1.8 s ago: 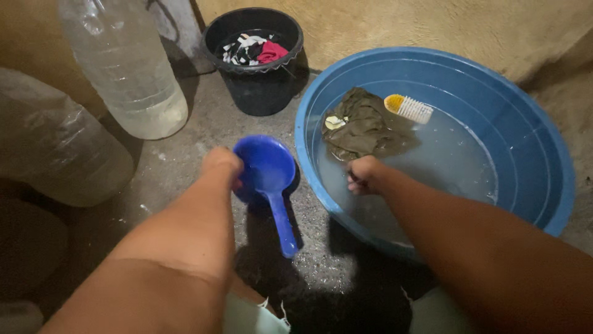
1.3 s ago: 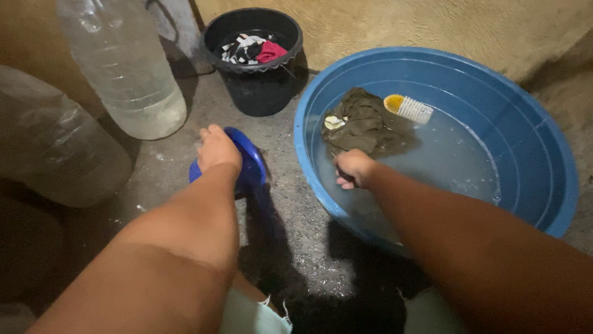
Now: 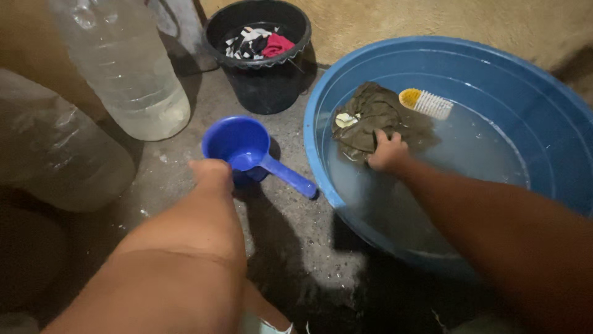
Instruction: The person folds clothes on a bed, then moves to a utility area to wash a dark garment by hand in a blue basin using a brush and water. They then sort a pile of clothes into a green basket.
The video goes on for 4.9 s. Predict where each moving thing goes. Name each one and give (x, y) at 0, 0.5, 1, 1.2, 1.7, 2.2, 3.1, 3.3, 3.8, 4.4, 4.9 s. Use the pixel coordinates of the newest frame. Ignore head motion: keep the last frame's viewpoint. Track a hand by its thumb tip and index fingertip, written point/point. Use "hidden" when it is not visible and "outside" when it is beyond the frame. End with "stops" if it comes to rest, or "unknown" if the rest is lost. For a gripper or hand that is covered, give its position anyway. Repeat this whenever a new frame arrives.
olive green garment: (378, 122) (378, 134) (383, 177) (381, 137) (384, 167) (400, 179) (378, 153) (388, 158) (393, 185) (403, 131) (392, 112)
left hand: (206, 159)/(196, 172) (260, 109)/(241, 95) (344, 127)/(338, 132) (340, 115)/(344, 127) (375, 110)/(387, 114) (377, 158)/(376, 164) (366, 122)/(378, 131) (375, 107)/(388, 118) (361, 159)/(358, 162) (344, 114)/(352, 134) (330, 120)/(343, 120)
right hand: (367, 159)/(378, 131) (379, 182)/(377, 171) (378, 150)/(366, 145) (384, 68)/(376, 68) (389, 101)/(400, 100) (397, 185)/(409, 182) (363, 74)/(358, 84) (398, 106)/(402, 110) (417, 219)/(426, 169) (437, 72)/(427, 50) (470, 45)/(437, 52)

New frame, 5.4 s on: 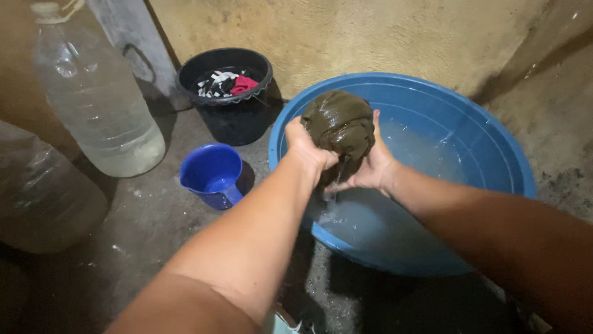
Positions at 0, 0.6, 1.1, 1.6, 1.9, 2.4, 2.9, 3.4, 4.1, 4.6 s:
olive green garment: (338, 128) (331, 127) (333, 126) (354, 114) (347, 127) (341, 116) (341, 122) (368, 149) (337, 120) (367, 138)
left hand: (309, 111)/(331, 103) (288, 111)/(330, 129) (299, 102)/(318, 105) (314, 94)/(332, 96) (299, 109)/(318, 108) (302, 102)/(339, 121) (311, 92)/(317, 94) (369, 117)/(356, 112) (284, 95)/(293, 105) (359, 111)/(340, 100)
right hand: (375, 112)/(325, 136) (344, 76)/(348, 79) (338, 93)/(323, 103) (356, 143)/(338, 161) (384, 109)/(343, 130) (358, 65)/(346, 72) (353, 93)/(335, 104) (351, 118)/(330, 133) (389, 96)/(334, 114) (347, 108)/(329, 119)

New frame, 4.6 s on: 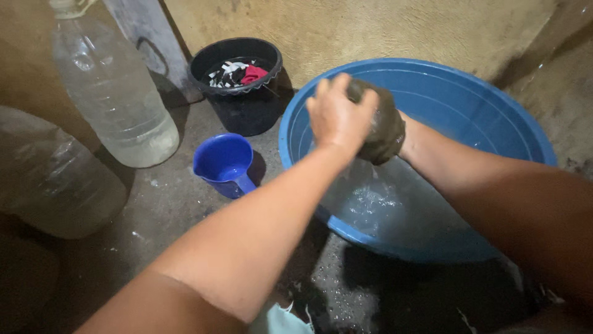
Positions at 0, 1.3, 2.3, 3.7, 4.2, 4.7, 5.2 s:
olive green garment: (378, 125) (295, 99) (236, 73) stops
yellow scrub brush with white bristles: (380, 142) (380, 142) (380, 142) (335, 150) (327, 112) (282, 109) (232, 148)
left hand: (368, 96)/(350, 85) (218, 85)/(243, 92) (258, 113)/(263, 124) (315, 161)/(298, 148) (311, 151)/(293, 142) (274, 112)/(290, 124) (229, 136)/(232, 142)
right hand: (356, 95)/(338, 106) (305, 73)/(284, 82) (329, 108)/(326, 115) (335, 182)/(327, 165) (335, 95)/(321, 104) (282, 120)/(285, 102) (274, 137)/(279, 119)

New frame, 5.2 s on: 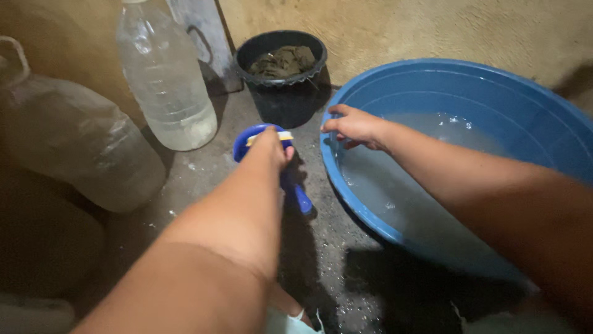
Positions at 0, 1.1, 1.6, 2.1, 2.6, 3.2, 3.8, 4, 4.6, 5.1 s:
yellow scrub brush with white bristles: (274, 138) (256, 163) (256, 163) (256, 163) (256, 163) (256, 163) (256, 163) (256, 163) (256, 163) hidden
left hand: (272, 126)/(274, 132) (295, 119)/(292, 129) (338, 138)/(322, 117) (339, 140)/(326, 132) (317, 141)/(304, 144) (234, 183)/(212, 183) (225, 207)/(200, 207) (185, 248)/(160, 245) outside unknown
right hand: (323, 129)/(327, 112) (303, 131)/(308, 116) (327, 154)/(325, 133) (308, 151)/(320, 132) (310, 144)/(320, 137) (311, 175)/(301, 146) (311, 184)/(307, 157) (312, 189)/(311, 164) outside/(133, 330) unknown

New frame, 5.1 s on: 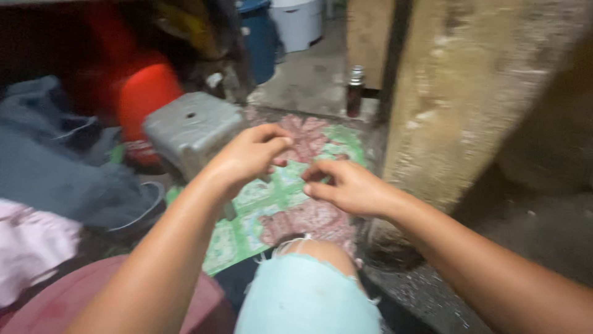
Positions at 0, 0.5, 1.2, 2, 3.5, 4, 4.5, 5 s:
bunch of white and navy red-trimmed clothes: hidden outside outside outside outside (21, 149) (83, 138) (151, 146)
left hand: (289, 143)/(294, 145) (93, 151)/(106, 151) (47, 187)/(49, 187) outside outside (23, 154)/outside (73, 136)/(68, 125) (130, 144)/(133, 133)
right hand: (308, 191)/(305, 180) (112, 149)/(119, 150) (158, 190)/(166, 173) (182, 188)/(190, 169) outside/(20, 109) (103, 112)/(100, 119) (125, 150)/(122, 152) (152, 144)/(153, 145)

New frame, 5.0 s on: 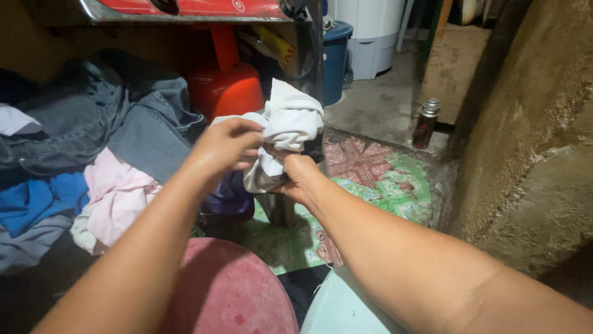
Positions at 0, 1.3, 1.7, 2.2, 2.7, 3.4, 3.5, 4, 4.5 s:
bunch of white and navy red-trimmed clothes: (273, 144) (161, 116) (143, 129) (149, 146) (150, 141) (166, 141) (166, 143) (162, 145) (168, 149)
bunch of lavender-white and dark purple clothes: (17, 117) (17, 117) (17, 117) (17, 117) (17, 117) outside outside outside outside
left hand: (259, 139)/(258, 131) (76, 131)/(55, 114) (66, 142)/(51, 134) (41, 96)/(21, 93) (46, 103)/(35, 102) outside outside outside (23, 104)/(26, 74)
right hand: (268, 142)/(263, 144) (150, 103)/(162, 71) (122, 112)/(103, 53) (118, 120)/(85, 95) (121, 124)/(90, 99) (146, 127)/(114, 106) (147, 128)/(114, 107) (135, 133)/(110, 109) (148, 133)/(117, 113)

